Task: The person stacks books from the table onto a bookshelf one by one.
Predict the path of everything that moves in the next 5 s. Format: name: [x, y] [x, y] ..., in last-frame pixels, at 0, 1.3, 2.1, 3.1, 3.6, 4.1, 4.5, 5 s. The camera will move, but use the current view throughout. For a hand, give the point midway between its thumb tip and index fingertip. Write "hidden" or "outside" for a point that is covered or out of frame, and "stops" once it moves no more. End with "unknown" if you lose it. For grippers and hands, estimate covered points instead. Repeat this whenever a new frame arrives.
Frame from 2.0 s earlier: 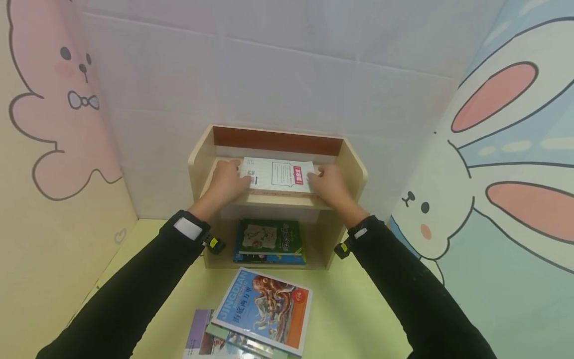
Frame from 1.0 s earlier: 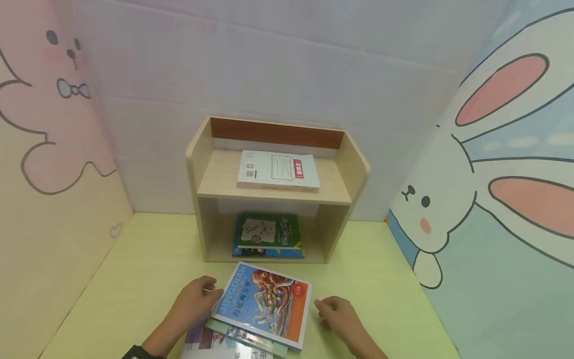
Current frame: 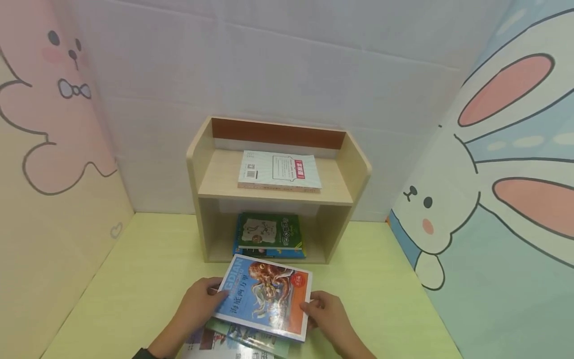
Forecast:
blue and orange illustrated book: [265, 295] [268, 279] [274, 234] [275, 223] [272, 232] stops
left hand: [225, 286] [223, 271] [233, 232] [237, 216] [237, 230] [239, 234] [235, 240] [219, 278]
right hand: [301, 304] [310, 278] [309, 233] [309, 218] [305, 234] [303, 234] [303, 240] [308, 286]

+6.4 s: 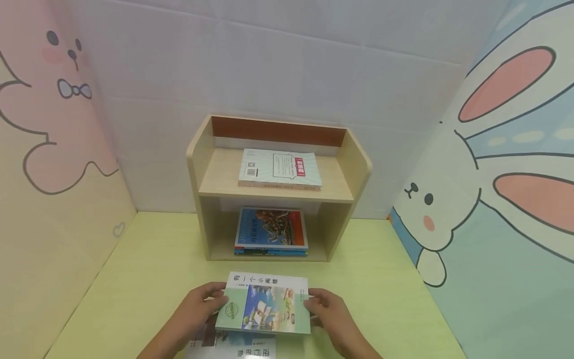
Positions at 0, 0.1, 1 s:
light green and white book: [265, 303] [265, 299] [274, 254]
left hand: [227, 291] [226, 287] [227, 243]
right hand: [305, 296] [306, 291] [319, 249]

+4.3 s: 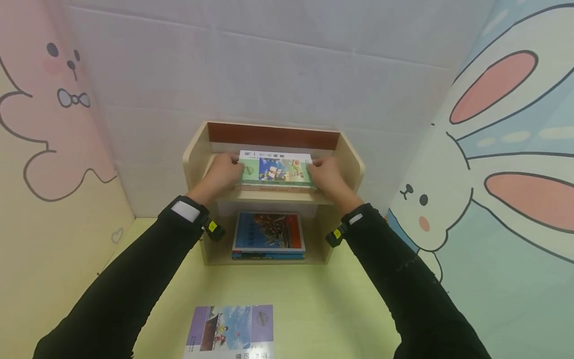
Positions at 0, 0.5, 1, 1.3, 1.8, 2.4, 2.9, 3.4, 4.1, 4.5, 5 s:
purple and white book: [230, 333] [230, 333] [230, 333] [230, 333] [231, 333] [251, 333] [256, 325] [258, 322] [263, 294] [265, 269] [269, 245]
left hand: [239, 159] [232, 167] [200, 269] [187, 308] [198, 326] [215, 326] [219, 320] [218, 315] [221, 285] [220, 259] [222, 233]
right hand: [308, 164] [312, 173] [300, 278] [295, 311] [290, 319] [287, 322] [292, 312] [298, 310] [306, 282] [310, 261] [317, 239]

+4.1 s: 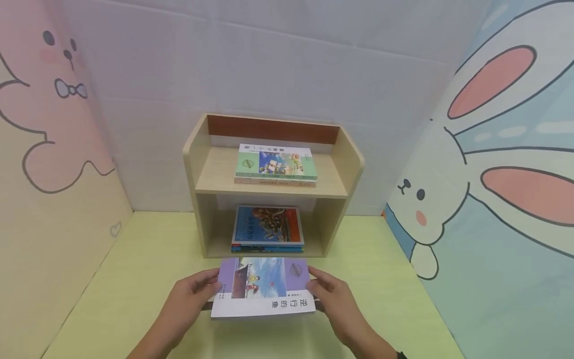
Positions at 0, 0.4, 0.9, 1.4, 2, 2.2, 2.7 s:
purple and white book: [264, 286] [266, 262] [270, 237] [272, 223] [274, 181] [276, 168] [278, 152]
left hand: [221, 278] [220, 252] [223, 226] [224, 209] [232, 171] [236, 160] [241, 147]
right hand: [306, 275] [310, 254] [317, 232] [319, 217] [317, 179] [316, 167] [310, 153]

